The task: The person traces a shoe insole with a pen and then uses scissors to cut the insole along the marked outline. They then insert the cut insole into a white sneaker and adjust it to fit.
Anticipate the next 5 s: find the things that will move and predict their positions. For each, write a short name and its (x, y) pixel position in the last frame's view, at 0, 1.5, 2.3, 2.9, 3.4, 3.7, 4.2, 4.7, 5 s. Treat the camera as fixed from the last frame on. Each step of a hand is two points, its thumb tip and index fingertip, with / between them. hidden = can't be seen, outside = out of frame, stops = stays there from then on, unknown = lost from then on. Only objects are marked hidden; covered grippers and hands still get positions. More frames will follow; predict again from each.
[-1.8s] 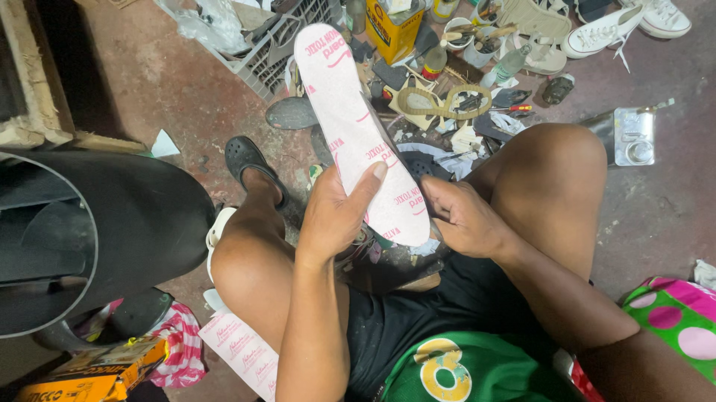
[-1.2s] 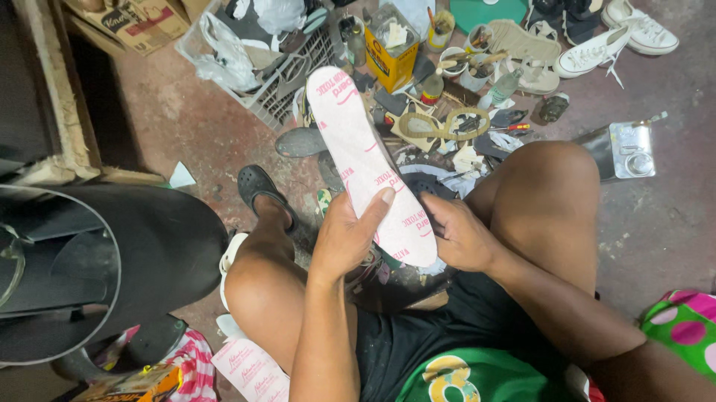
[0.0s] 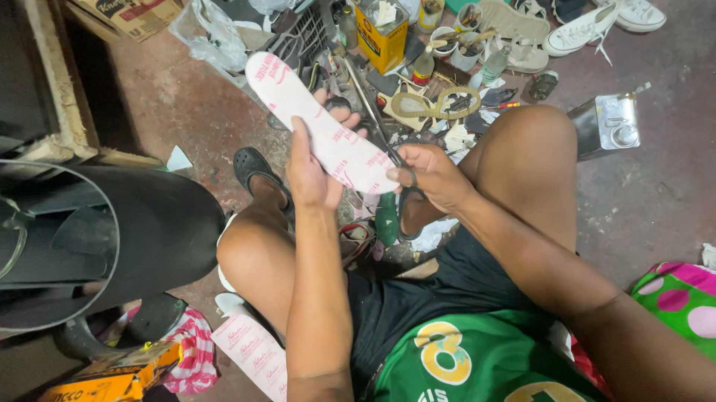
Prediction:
white insole with pink print: (322, 128) (210, 177) (325, 140) (322, 146) (318, 144) (332, 146) (356, 157) (368, 189) (354, 203)
large metal scissors: (375, 123) (495, 178) hidden hidden hidden hidden hidden (464, 155) (464, 155)
black pen: hidden (501, 131) (455, 145) (450, 144) (439, 131) (440, 128) (439, 148) (481, 187) (445, 230)
left hand: (292, 120)/(323, 92) (160, 154)/(182, 134) (327, 115)/(334, 110) (329, 122)/(334, 119) (327, 118)/(329, 119) (335, 121)/(333, 120) (356, 126)/(351, 110) (396, 184)/(378, 154) (426, 253)/(418, 241)
right hand: (392, 172)/(388, 171) (494, 200)/(508, 194) (456, 140)/(456, 148) (456, 137)/(457, 141) (441, 131)/(442, 143) (432, 127)/(434, 139) (443, 140)/(444, 146) (474, 195)/(472, 185) (434, 247)/(430, 244)

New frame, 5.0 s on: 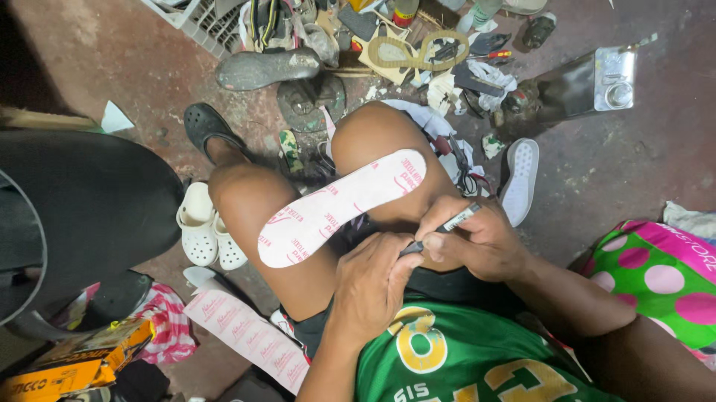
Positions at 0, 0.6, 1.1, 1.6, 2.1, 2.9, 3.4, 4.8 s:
white insole with pink print: (341, 205) (341, 205) (337, 200) (326, 191) (325, 188) (327, 184) (328, 183) (336, 191)
black pen: (443, 229) (519, 126) (452, 125) (454, 126) (454, 129) (462, 131) (463, 132) (477, 149)
left hand: (421, 255)/(413, 240) (400, 231)/(401, 214) (389, 201)/(360, 157) (382, 206)/(367, 155) (382, 206)/(368, 152) (383, 205)/(370, 150) (384, 205)/(371, 149) (390, 199)/(366, 148)
right hand: (429, 241)/(425, 235) (509, 131)/(507, 125) (431, 140)/(425, 128) (429, 147)/(417, 139) (428, 149)/(418, 145) (432, 149)/(426, 146) (435, 149)/(430, 145) (446, 157)/(442, 152)

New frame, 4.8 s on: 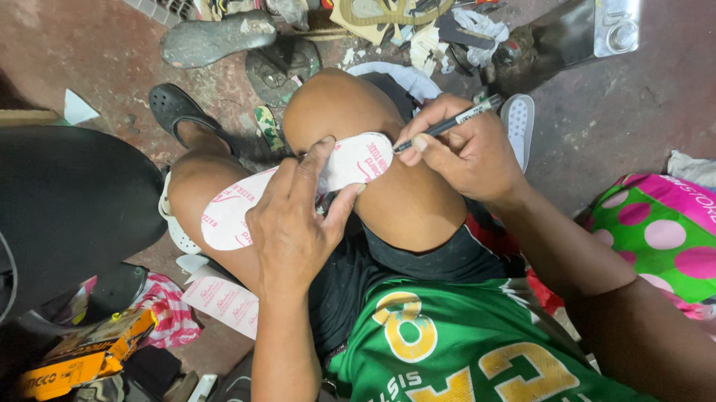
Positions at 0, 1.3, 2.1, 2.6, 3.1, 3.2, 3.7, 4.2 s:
black pen: (447, 123) (422, 109) (448, 121) (465, 111) (421, 106) (421, 104) (440, 108) (451, 125)
right hand: (415, 135)/(411, 130) (390, 129)/(387, 121) (415, 138)/(413, 129) (429, 127)/(425, 124) (388, 129)/(384, 121) (387, 128)/(382, 120) (405, 131)/(407, 124) (416, 143)/(415, 133)

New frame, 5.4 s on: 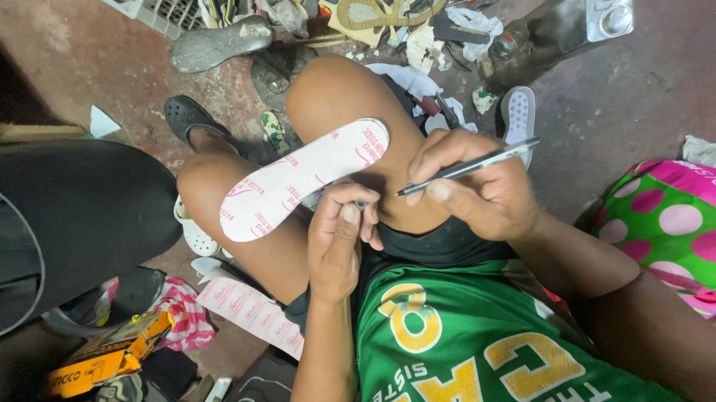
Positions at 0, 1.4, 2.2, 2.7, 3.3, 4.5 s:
white insole with pink print: (304, 176) (304, 176) (266, 162) (220, 156) (165, 224) (194, 213)
large metal scissors: (445, 115) (445, 115) (463, 111) (457, 124) outside (275, 137)
black pen: (468, 166) (435, 52) (391, 74) stops
left hand: (352, 206)/(372, 198) (345, 217)/(366, 229) (273, 182)/(286, 178) (256, 158)/(258, 153) (210, 150)/(214, 136) (231, 140)/(250, 128)
right hand: (434, 187)/(426, 177) (466, 48)/(457, 46) (451, 147)/(467, 141) (451, 139)/(449, 133) (546, 79)/(505, 75) (317, 199)/(332, 181)

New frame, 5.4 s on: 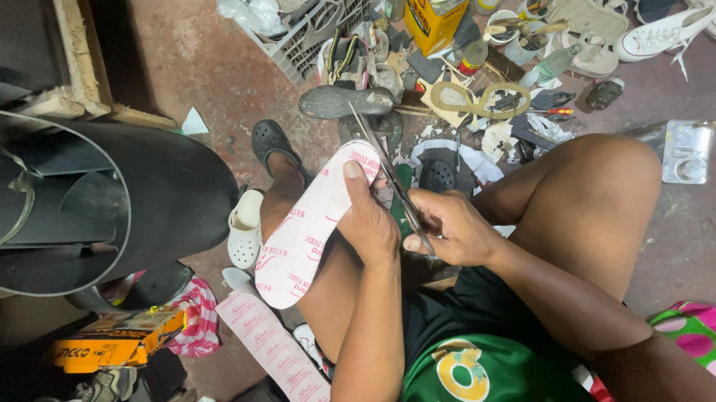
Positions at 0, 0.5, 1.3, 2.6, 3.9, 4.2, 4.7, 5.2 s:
white insole with pink print: (315, 221) (314, 223) (314, 218) (305, 216) (291, 205) (287, 202) (267, 197) (256, 190)
large metal scissors: (392, 179) (390, 180) (401, 172) (402, 173) (403, 177) (406, 179) (397, 187) (398, 190)
left hand: (349, 167)/(361, 161) (350, 168)/(358, 162) (367, 167)/(368, 161) (367, 167)/(368, 162) (371, 173)/(372, 173) (375, 179)/(375, 180) (368, 189)/(363, 190) (363, 200)/(359, 196)
right hand: (404, 245)/(417, 226) (404, 245)/(420, 227) (414, 241)/(427, 223) (417, 242)/(431, 216) (421, 244)/(439, 217) (422, 248)/(445, 218) (425, 252)/(438, 217) (425, 253)/(436, 222)

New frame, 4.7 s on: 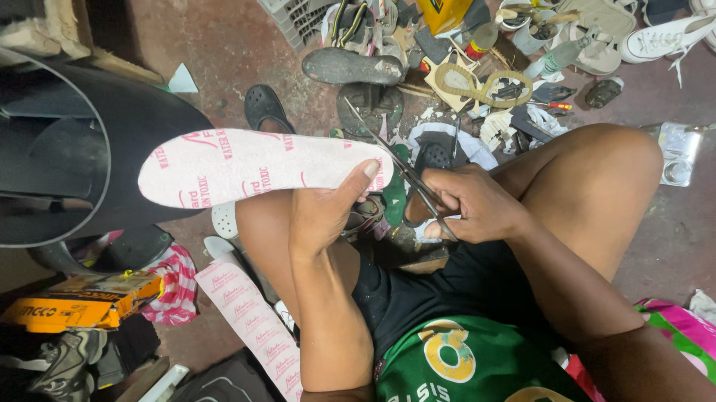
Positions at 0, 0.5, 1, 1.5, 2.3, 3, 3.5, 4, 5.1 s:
white insole with pink print: (265, 165) (254, 157) (247, 151) (239, 161) (292, 105) (436, 138) (467, 104) (464, 97) (396, 240)
large metal scissors: (401, 168) (400, 172) (399, 179) (481, 127) hidden hidden hidden hidden hidden
white sneaker with red trim: (365, 217) (365, 217) (365, 217) (365, 217) (365, 217) (365, 217) (339, 218) (336, 218) (285, 210)
left hand: (372, 167)/(367, 167) (367, 177)/(362, 173) (366, 187)/(363, 172) (354, 172)/(358, 152) (305, 153)/(372, 169) (453, 226)/(439, 210) (363, 216)/(364, 211) (361, 208)/(360, 206) (345, 245)/(352, 232)
right hand: (425, 237)/(441, 202) (424, 238)/(438, 207) (426, 244)/(420, 211) (486, 184)/(494, 176) (505, 191)/(508, 194) (449, 178)/(444, 133) (478, 114)/(448, 107) (493, 88)/(428, 100) (386, 239)/(379, 220)

